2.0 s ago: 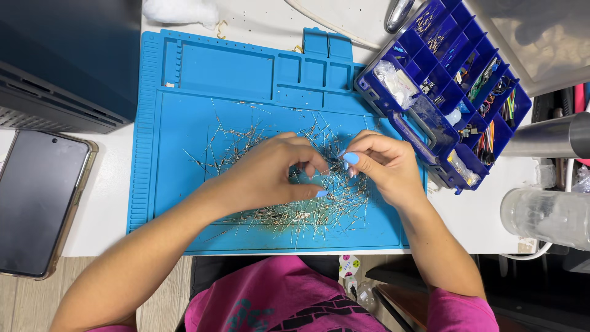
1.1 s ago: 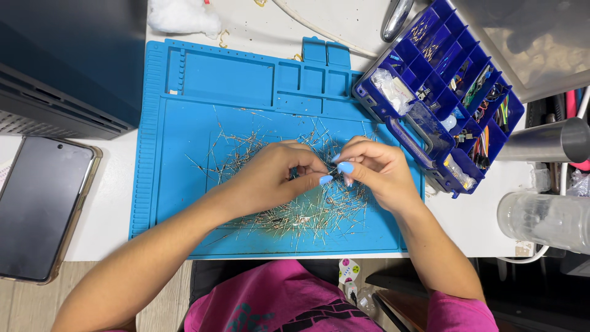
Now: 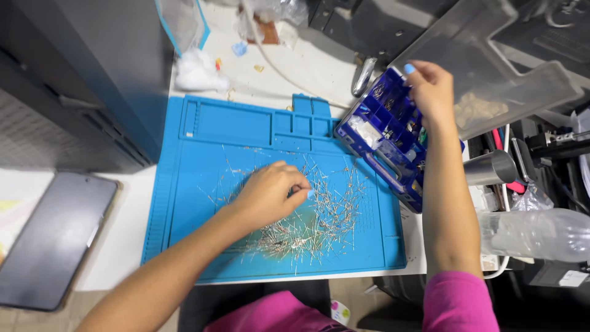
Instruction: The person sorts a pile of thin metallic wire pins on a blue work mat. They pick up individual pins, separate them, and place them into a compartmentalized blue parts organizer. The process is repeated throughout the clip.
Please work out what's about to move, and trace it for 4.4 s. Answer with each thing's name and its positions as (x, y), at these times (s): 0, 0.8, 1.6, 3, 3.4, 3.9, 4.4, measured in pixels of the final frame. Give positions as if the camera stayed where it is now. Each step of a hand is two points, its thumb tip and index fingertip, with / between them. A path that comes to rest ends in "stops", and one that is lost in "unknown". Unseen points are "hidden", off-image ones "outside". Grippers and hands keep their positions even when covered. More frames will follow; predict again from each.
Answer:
thin wire pin: hidden hidden hidden (317, 202) (314, 192) (316, 185) (320, 187)
left hand: (304, 190)/(305, 195) (298, 191)/(297, 180) (299, 199)/(299, 186) (303, 193)/(300, 194) (303, 190)/(305, 185) (301, 205)/(300, 205) (307, 188)/(305, 192)
right hand: (407, 67)/(409, 63) (334, 176)/(330, 166) (323, 201)/(317, 196) (320, 213)/(318, 197) (322, 199)/(319, 196) (328, 191)/(319, 186) (329, 187)/(323, 185)

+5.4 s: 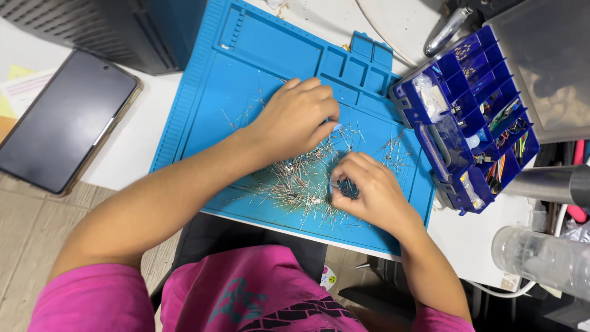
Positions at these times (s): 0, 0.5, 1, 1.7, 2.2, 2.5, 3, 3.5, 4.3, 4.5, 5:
pile of thin metal wire pins: (300, 171) (300, 171) (300, 171) (300, 171) (300, 171) (300, 171) (293, 175) (311, 176) (329, 169) (316, 163) (329, 167)
thin wire pin: (331, 186) (342, 177) (350, 159) (469, 99) (468, 60) hidden hidden hidden hidden hidden hidden
left hand: (333, 122)/(329, 123) (291, 169)/(292, 172) (282, 190)/(282, 189) (284, 187)/(280, 181) (285, 191)/(282, 190) (289, 187)/(280, 189) (267, 177)/(268, 172) (288, 183)/(294, 171) (341, 197)/(350, 175) (359, 225)/(371, 202) (344, 215)/(357, 198)
right hand: (331, 186)/(332, 182) (345, 181)/(347, 177) (357, 169)/(356, 145) (482, 93)/(488, 86) (474, 62)/(477, 49) (441, 87)/(439, 85) (308, 179)/(296, 169) (347, 182)/(335, 169) (406, 179)/(401, 159) (428, 181)/(421, 158) (473, 193)/(470, 161)

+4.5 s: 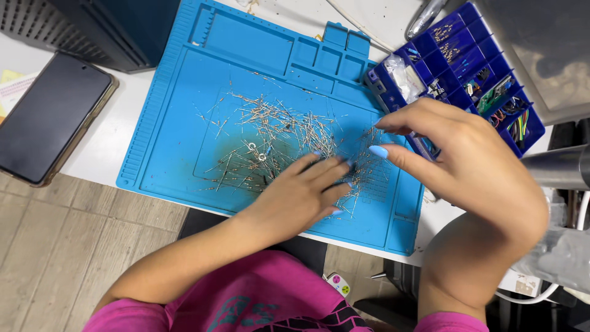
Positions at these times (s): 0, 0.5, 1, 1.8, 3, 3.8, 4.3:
pile of thin metal wire pins: (290, 149) (293, 153) (299, 157) (288, 170) (295, 172) stops
thin wire pin: hidden hidden hidden hidden (337, 132) (344, 125) (345, 121)
left hand: (337, 212)/(349, 187) (319, 201)/(333, 184) (312, 186)/(332, 160) (318, 162)/(330, 132) (324, 129)/(329, 119) (334, 118)/(337, 120) (333, 118)/(338, 115)
right hand: (385, 151)/(381, 130) (434, 160)/(431, 128) (429, 163)/(429, 126) (383, 162)/(386, 128) (354, 138)/(353, 138) (361, 130)/(352, 127) (354, 126)/(344, 123)

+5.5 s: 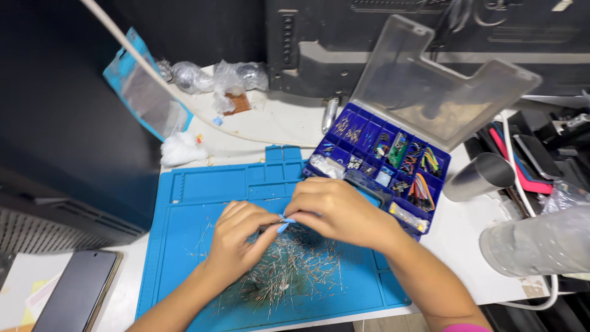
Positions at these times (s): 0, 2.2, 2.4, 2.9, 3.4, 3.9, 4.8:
thin wire pin: hidden hidden hidden (322, 229) (319, 218) (315, 204) (329, 196)
left hand: (282, 226)/(281, 222) (311, 248)/(304, 235) (307, 242)/(303, 240) (309, 237)/(310, 235) (305, 231)/(314, 227) (291, 231)/(295, 231) (317, 212)/(315, 230)
right hand: (289, 217)/(288, 216) outside outside/(473, 315) (384, 225)/(378, 212) (324, 205)/(323, 207) (328, 194)/(323, 193) (344, 188)/(339, 190)

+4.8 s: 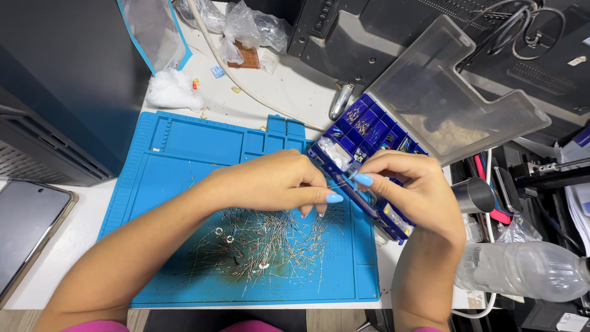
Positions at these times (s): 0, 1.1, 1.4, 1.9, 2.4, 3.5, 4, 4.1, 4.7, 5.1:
thin wire pin: (345, 183) (391, 123) (381, 120) hidden hidden hidden hidden hidden hidden hidden
thin wire pin: hidden hidden hidden (335, 168) (339, 172) (348, 176) (350, 186) (351, 186) (353, 185) (353, 197)
left hand: (333, 197)/(322, 215) (326, 168)/(303, 198) (318, 163)/(294, 195) (314, 170)/(311, 187) (315, 190)/(315, 190) (336, 173)/(334, 190) (344, 194)/(340, 201) (344, 198)/(320, 211) (342, 212)/(342, 192) (351, 207)/(337, 210)
right hand: (364, 178)/(357, 180) (400, 117)/(401, 113) (387, 117)/(385, 115) (393, 121)/(363, 116) (369, 168)/(360, 166) (379, 177)/(363, 154) (361, 174)/(358, 178) (366, 177)/(361, 180) (365, 183)/(361, 182) (365, 194)/(357, 193)

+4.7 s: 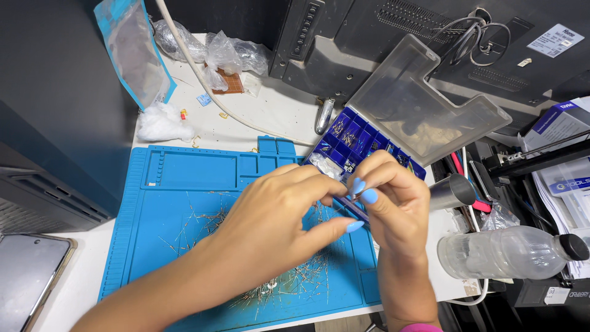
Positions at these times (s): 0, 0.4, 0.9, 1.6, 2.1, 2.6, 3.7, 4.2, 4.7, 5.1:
thin wire pin: (353, 196) (356, 207) (360, 208) (391, 133) (360, 126) (364, 153) (358, 132) hidden hidden hidden
left hand: (348, 222)/(345, 204) (356, 217)/(344, 221) (351, 219)/(342, 223) (320, 199)/(308, 204) (312, 202)/(293, 209) (258, 213)/(270, 215) (255, 218)/(268, 213) (252, 222)/(268, 223) (269, 220)/(283, 223) (276, 225)/(282, 232)
right hand: (364, 193)/(359, 192) (366, 204)/(358, 203) (372, 204)/(365, 205) (394, 123)/(395, 136) (367, 122)/(363, 128) (367, 150)/(363, 144) (373, 130)/(364, 126) (364, 131)/(357, 128) (315, 295)/(312, 274) (294, 306)/(300, 270)

